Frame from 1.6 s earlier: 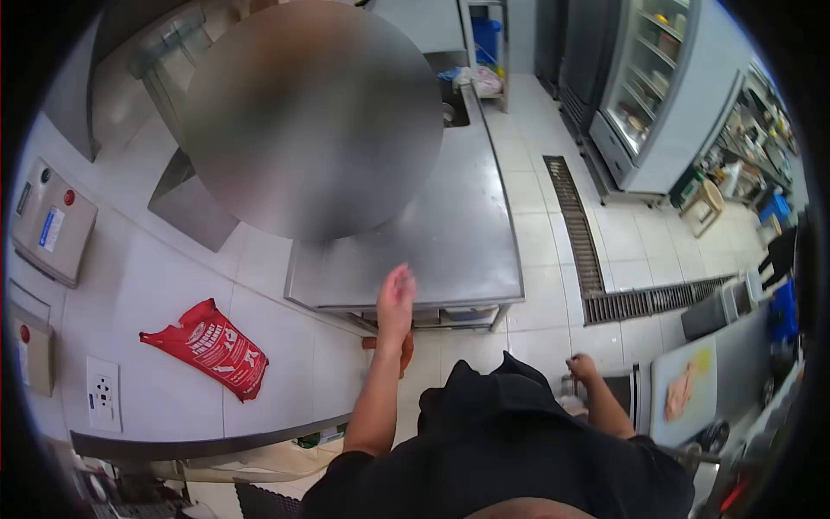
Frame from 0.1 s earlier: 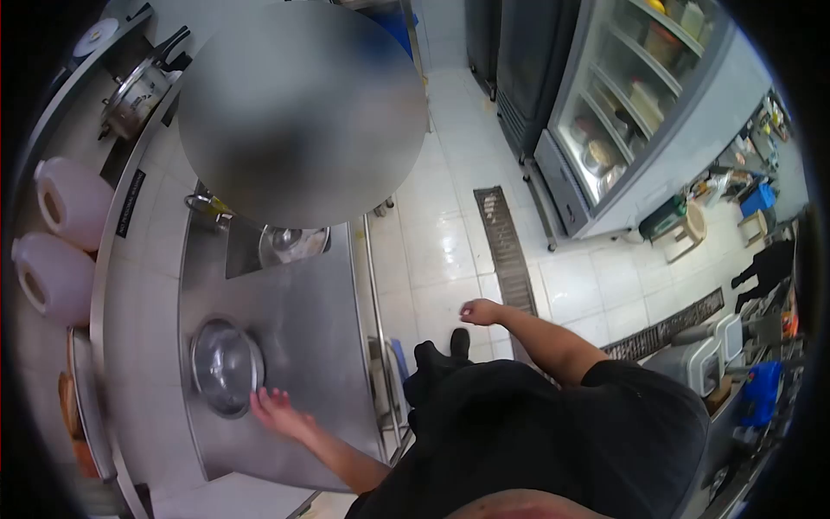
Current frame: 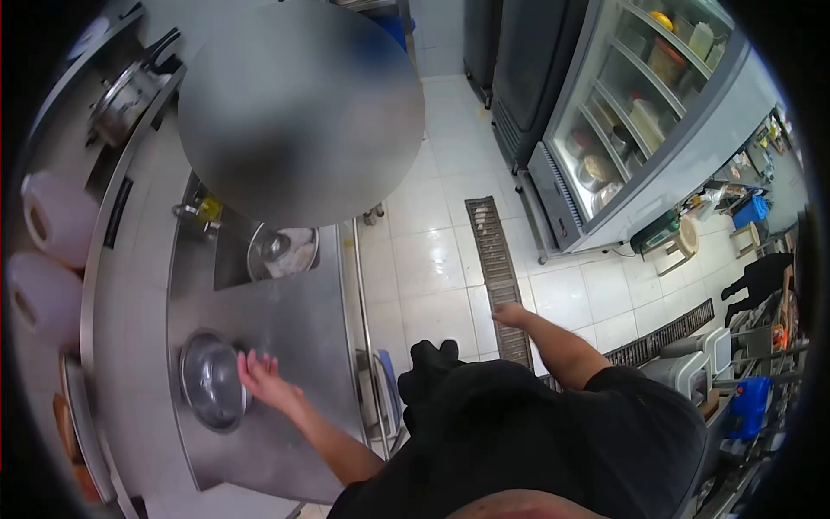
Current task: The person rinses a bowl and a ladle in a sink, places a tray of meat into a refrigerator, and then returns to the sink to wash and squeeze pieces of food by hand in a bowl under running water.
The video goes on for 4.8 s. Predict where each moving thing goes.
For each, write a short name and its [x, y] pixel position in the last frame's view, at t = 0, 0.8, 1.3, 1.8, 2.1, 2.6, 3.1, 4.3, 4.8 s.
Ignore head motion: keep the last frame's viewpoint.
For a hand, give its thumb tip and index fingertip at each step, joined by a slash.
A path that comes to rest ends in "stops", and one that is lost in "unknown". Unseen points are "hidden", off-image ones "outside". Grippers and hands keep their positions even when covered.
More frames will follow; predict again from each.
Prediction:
metal tray of pork belly: [75, 428] hidden hidden hidden hidden hidden hidden [70, 357] [69, 342]
solid grey refrigerator door: [494, 54] [494, 54] [494, 54] outside outside outside outside stops
left hand: [254, 357]/[246, 353] [545, 62]/[539, 54] outside outside outside outside outside [518, 139]/[539, 155] [523, 148]/[543, 165]
right hand: [492, 319]/[498, 315] [591, 275]/[588, 283] [587, 224]/[585, 229] [566, 191]/[563, 197] [561, 187]/[559, 194] [565, 156]/[566, 165] [521, 212]/[516, 220] [57, 308]/[69, 339] [58, 273]/[68, 291]

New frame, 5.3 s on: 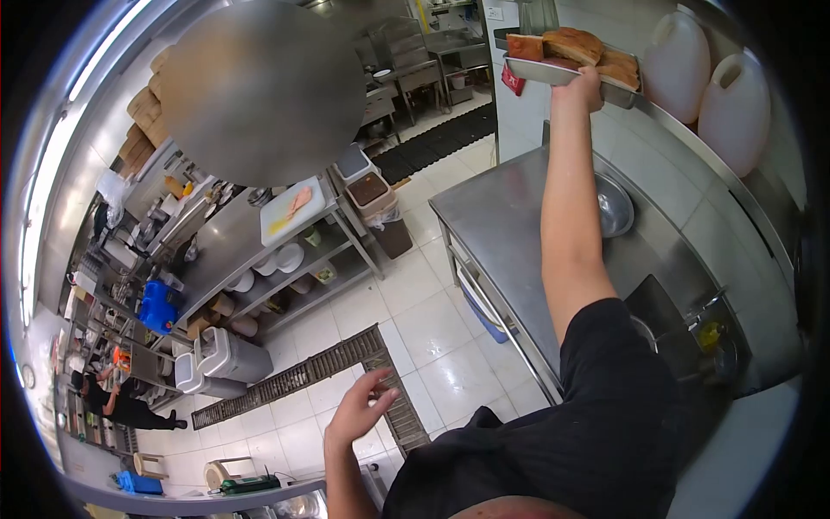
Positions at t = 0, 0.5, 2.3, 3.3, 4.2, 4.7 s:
metal tray of pork belly: [571, 66] [564, 153] hidden hidden hidden hidden
left hand: [396, 394]/[389, 373] [454, 217]/[497, 213] unknown
right hand: [582, 66]/[584, 63] [606, 205]/[602, 192] unknown

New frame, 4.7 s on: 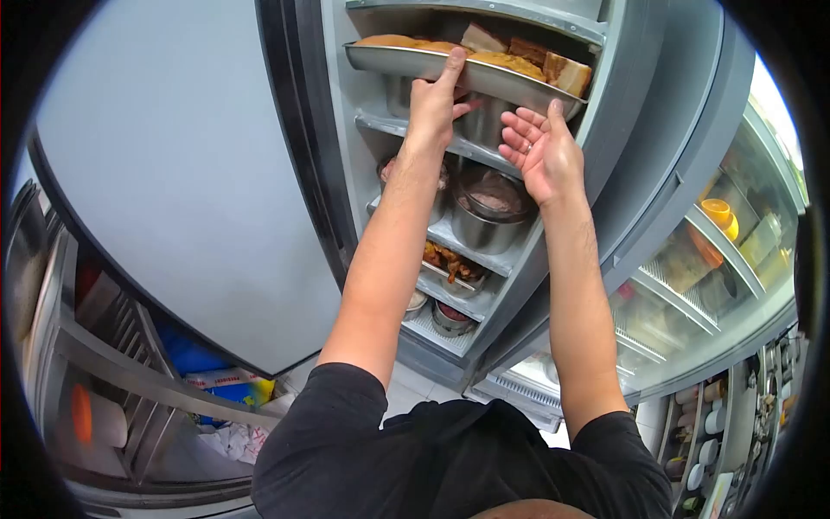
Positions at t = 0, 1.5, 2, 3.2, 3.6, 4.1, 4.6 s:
metal tray of pork belly: [469, 69] [470, 68] [442, 101] stops
solid grey refrigerator door: [175, 175] [175, 175] [175, 175] [175, 175] [157, 240] [296, 245] [337, 252]
left hand: [457, 51]/[462, 60] [393, 54]/[390, 64] [171, 151]/[149, 154] [144, 333]/[105, 346] [101, 368]/[91, 348] [181, 241]/[170, 223] [292, 150]/[265, 144]
right hand: [555, 105]/[519, 115] [513, 94]/[488, 106] [465, 334]/[463, 337] [499, 386]/[505, 395] [508, 399]/[513, 409] [500, 413]/[501, 420] [470, 488]/[461, 495]

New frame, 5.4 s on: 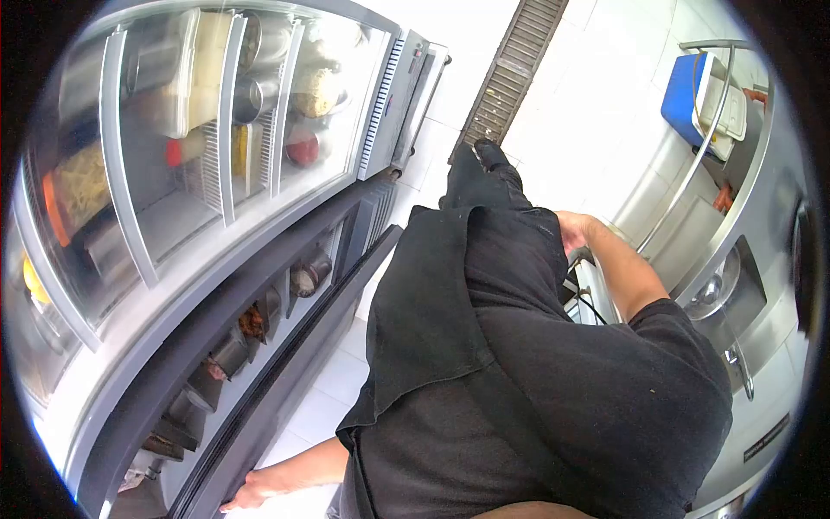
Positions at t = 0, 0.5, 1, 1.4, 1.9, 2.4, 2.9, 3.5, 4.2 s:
solid grey refrigerator door: hidden hidden hidden hidden [274, 374] [272, 372] [271, 371] [233, 365] [204, 397]
right hand: [539, 214]/[531, 236] [539, 197]/[533, 214] [539, 198]/[529, 209] [536, 196]/[526, 208] [534, 193]/[527, 203] [537, 196]/[529, 207] [537, 195]/[528, 208] [545, 152]/[551, 166] [565, 159]/[571, 167]

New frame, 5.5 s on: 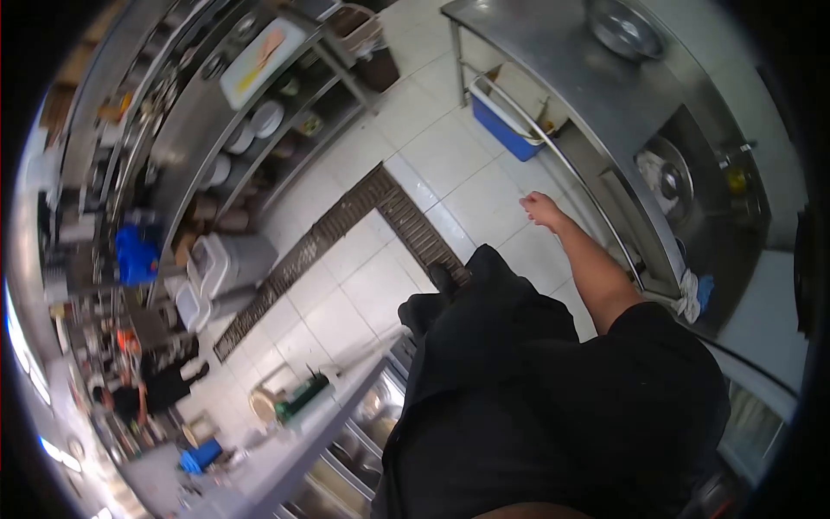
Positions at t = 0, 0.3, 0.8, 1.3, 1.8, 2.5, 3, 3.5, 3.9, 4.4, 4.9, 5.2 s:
small steel bowl: [670, 180] [670, 180] [670, 180] [670, 180] [679, 176] [670, 182] [687, 193] [709, 214] [716, 190] stops
bunch of white raw food pieces: [654, 179] [654, 179] [654, 179] [654, 179] [654, 179] [654, 179] [662, 176] [667, 176] [666, 174] [665, 171] [690, 166] [687, 169]
left hand: [424, 373]/[422, 375] [377, 312]/[378, 314] [357, 182]/[359, 186] [501, 127]/[496, 123] [644, 104]/[644, 101] [655, 188]/[661, 182] [652, 184]/[653, 182] [655, 191]/[657, 184] [652, 187]/[659, 181] [656, 186]/[654, 172] [689, 152]/[676, 153] [677, 156]/[678, 163]
right hand: [521, 203]/[525, 208] [546, 242]/[552, 249] [567, 314]/[563, 322] [667, 226]/[664, 227] [704, 157]/[700, 159] [679, 165]/[686, 171] [690, 183]/[689, 195] [699, 211]/[703, 216] [669, 174]/[673, 172] [665, 174]/[675, 176] [697, 168]/[698, 169] [693, 163]/[694, 163]

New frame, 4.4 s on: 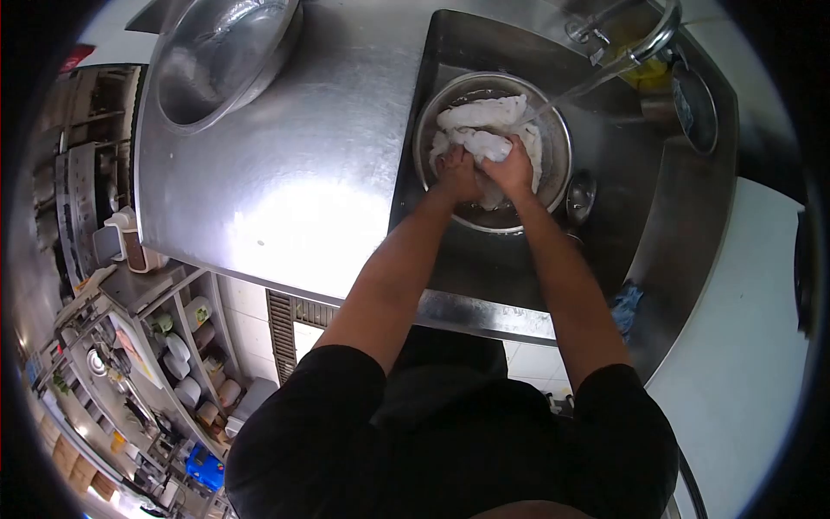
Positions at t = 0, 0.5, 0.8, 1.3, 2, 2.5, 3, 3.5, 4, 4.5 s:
bunch of white raw food pieces: [485, 144] [517, 121] [515, 128] [510, 135] [510, 136] [506, 124] [496, 127] [491, 122] [516, 139] [506, 142]
left hand: [479, 187]/[469, 155] [497, 101]/[481, 104] [487, 108]/[501, 108] [489, 111]/[509, 111] [496, 116]/[506, 122] [490, 113]/[500, 108] [492, 129]/[500, 134] [512, 160]/[493, 138] [505, 111]/[513, 120] [488, 96]/[508, 102]
right hand: [484, 158]/[507, 134] [529, 125]/[539, 111] [514, 127]/[519, 113] [511, 143]/[522, 121] [515, 144]/[521, 116] [508, 105]/[523, 105] [488, 121]/[514, 108] [497, 115]/[503, 88] [508, 101]/[522, 87] [506, 104]/[505, 101]

